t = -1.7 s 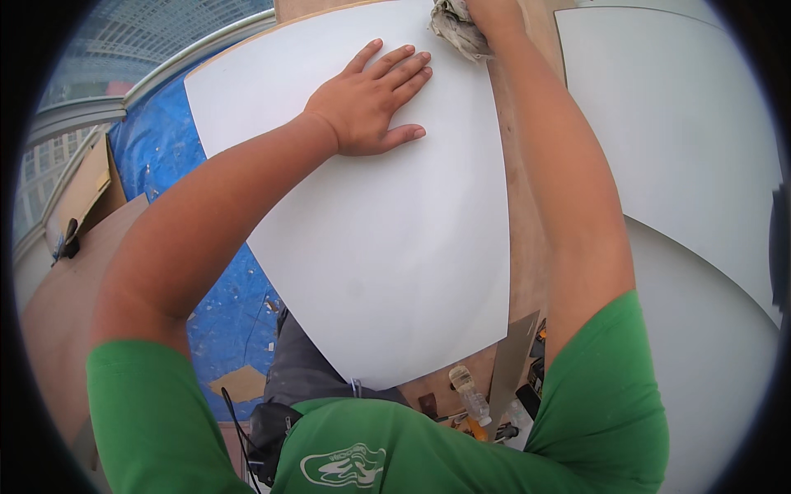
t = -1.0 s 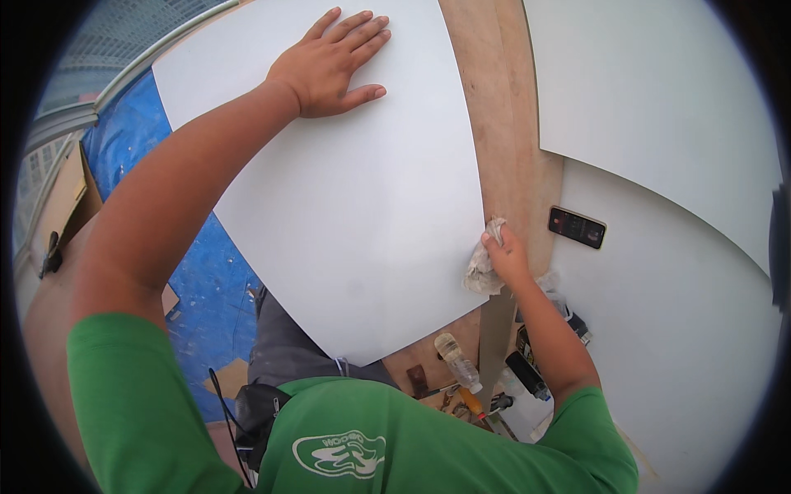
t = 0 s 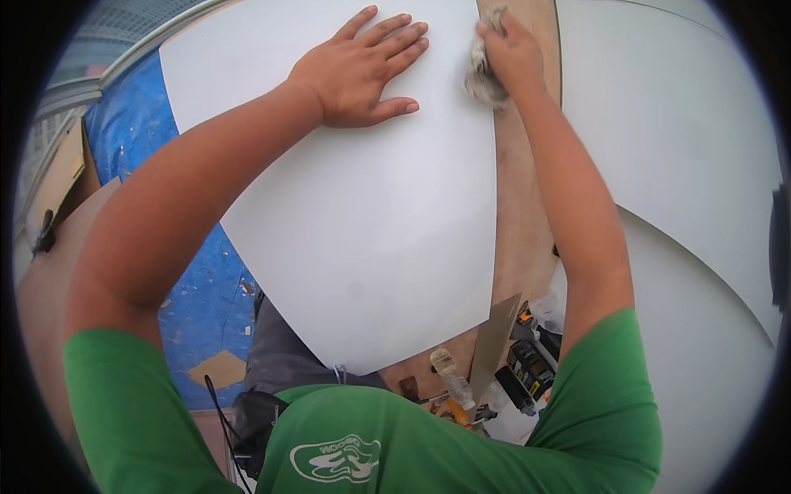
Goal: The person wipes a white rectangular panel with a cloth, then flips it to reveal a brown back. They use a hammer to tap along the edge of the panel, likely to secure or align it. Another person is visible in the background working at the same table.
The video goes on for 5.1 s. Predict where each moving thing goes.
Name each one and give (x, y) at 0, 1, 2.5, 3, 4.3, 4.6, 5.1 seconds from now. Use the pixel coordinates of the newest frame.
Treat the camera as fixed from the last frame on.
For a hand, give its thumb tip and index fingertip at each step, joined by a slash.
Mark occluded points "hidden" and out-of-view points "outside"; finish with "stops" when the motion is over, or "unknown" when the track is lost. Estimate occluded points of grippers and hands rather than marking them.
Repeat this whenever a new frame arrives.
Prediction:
crumpled off-white cloth: (484, 64) (463, 42) (483, 303) (490, 350) (322, 400) (369, 356) (509, 311)
right hand: (481, 26)/(492, 31) outside (489, 295)/(497, 300) (527, 356)/(523, 343) (347, 410)/(342, 404) (401, 374)/(395, 368) (492, 334)/(477, 322)

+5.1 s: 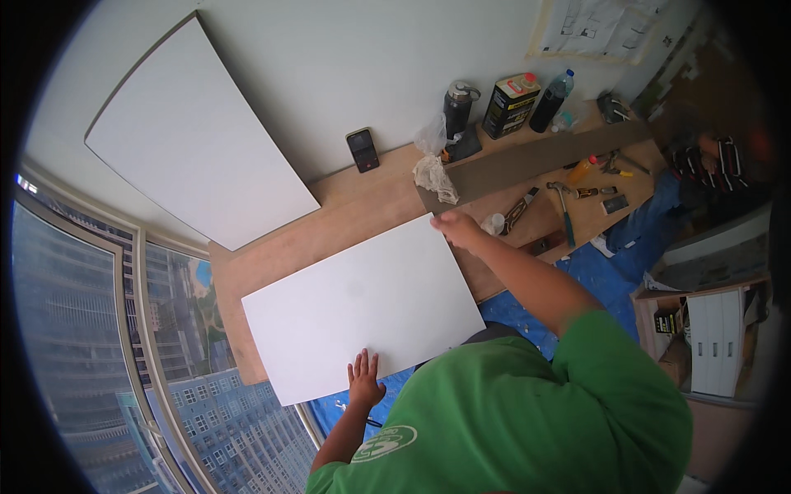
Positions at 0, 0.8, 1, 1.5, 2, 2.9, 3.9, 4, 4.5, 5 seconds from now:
left hand: (379, 385)/(375, 354) (482, 355)/(489, 363) (488, 364)/(495, 366) (570, 377)/(567, 376) (611, 385)/(605, 380) (713, 72)/(695, 47) (526, 339)/(523, 328) (528, 344)/(525, 334) unknown
right hand: (428, 221)/(437, 221) (536, 395)/(534, 403) (536, 394)/(534, 402) (587, 383)/(588, 386) (588, 377)/(586, 374) (591, 367)/(590, 367) (573, 377)/(572, 379) (576, 372)/(574, 374) (578, 378)/(576, 385) (577, 381)/(579, 384)

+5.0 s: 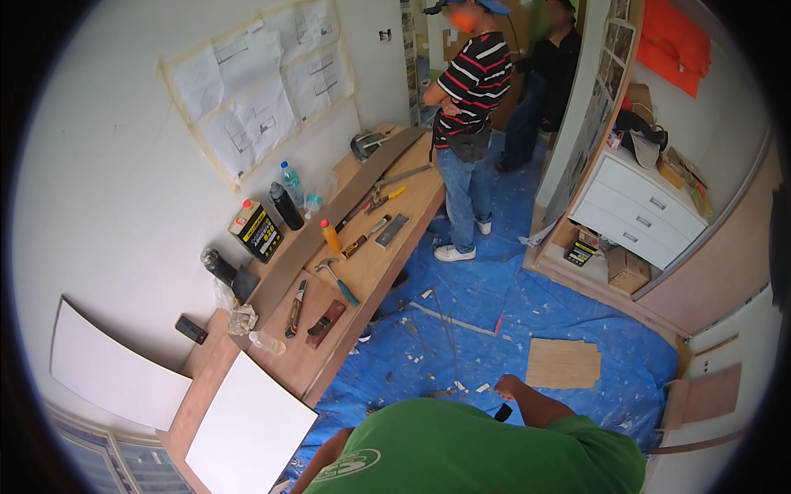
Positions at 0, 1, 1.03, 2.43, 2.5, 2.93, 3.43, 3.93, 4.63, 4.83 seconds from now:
right hand: (493, 391)/(497, 392) (497, 450)/(495, 449) (498, 447)/(496, 447) (492, 392)/(496, 391) (493, 391)/(497, 391) (489, 398)/(493, 399) (488, 401)/(492, 399) (491, 396)/(500, 398) (446, 415)/(461, 423) (451, 454)/(464, 456)

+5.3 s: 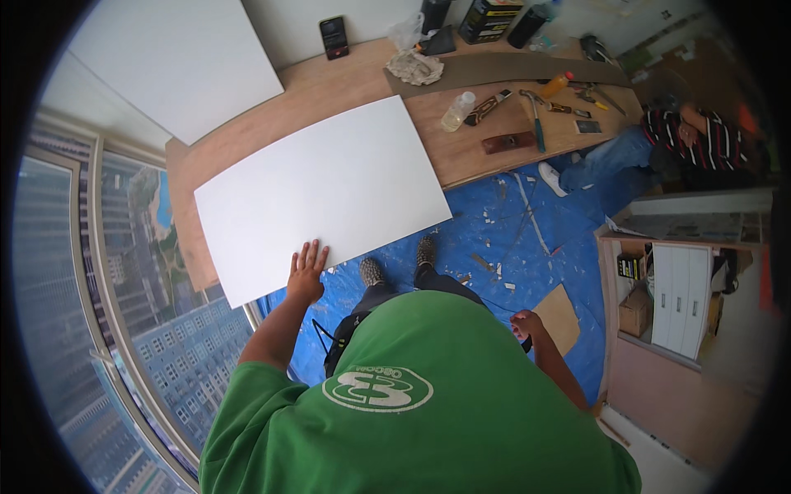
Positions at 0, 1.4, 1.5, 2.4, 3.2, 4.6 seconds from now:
white panel with brown back: (319, 195) (319, 195) (319, 195) (313, 200) (292, 189) (286, 128)
left hand: (316, 284)/(323, 246) (276, 308)/(288, 316) (258, 305)/(272, 309) (236, 301)/(254, 295) (188, 293)/(201, 291) (182, 229)/(176, 222)
right hand: (509, 319)/(511, 322) (498, 233)/(500, 233) (494, 239)/(495, 239) (459, 267)/(464, 271) (378, 215)/(380, 178) (321, 114)/(341, 92)

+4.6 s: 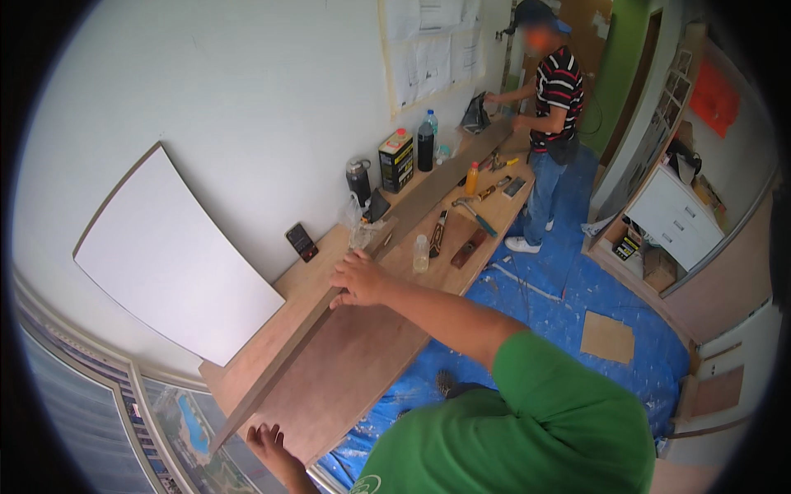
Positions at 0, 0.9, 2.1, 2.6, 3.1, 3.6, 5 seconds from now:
white panel with brown back: (309, 327) (281, 315) (288, 310) (288, 306) (291, 304) stops
left hand: (260, 427)/(250, 424) (258, 319)/(242, 333) (265, 324)/(242, 329) (259, 322)/(237, 330) (254, 323)/(230, 333) (241, 336)/(220, 339) (235, 346)/(214, 344)
right hand: (333, 307)/(338, 285) (487, 316)/(485, 321) (485, 359)/(491, 356) (479, 364)/(486, 364) (430, 329)/(437, 333) (352, 247)/(359, 227) (358, 245)/(350, 239)

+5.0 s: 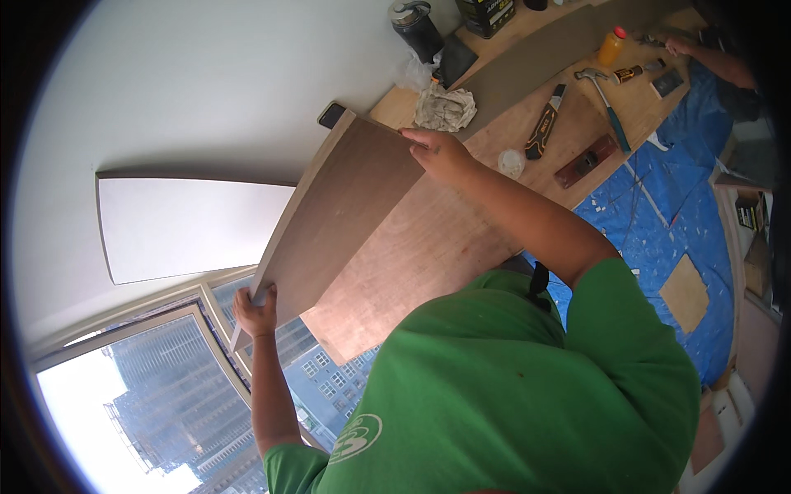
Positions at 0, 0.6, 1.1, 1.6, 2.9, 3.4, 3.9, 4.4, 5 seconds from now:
white panel with brown back: (328, 216) (326, 224) (329, 225) (345, 213) (337, 203) (337, 216) (314, 261) (323, 276) (348, 290)
claw hammer with teal handle: (607, 105) (607, 105) (607, 105) (607, 105) (605, 103) (608, 101) (607, 97) (439, 152) (540, 213)
left hand: (273, 287)/(252, 293) (274, 292)/(255, 297) (276, 295)/(257, 298) (315, 227)/(295, 206) (299, 231)/(281, 215) (296, 268)/(285, 261) (268, 326)/(257, 322) (270, 338)/(261, 334) (292, 342)/(283, 330)
right hand: (411, 148)/(401, 134) (392, 138)/(382, 125) (398, 154)/(384, 121) (459, 116)/(460, 111) (607, 130)/(623, 137) (617, 125)/(626, 125) (588, 132)/(589, 142) (453, 192)/(457, 190) (532, 255)/(537, 252)

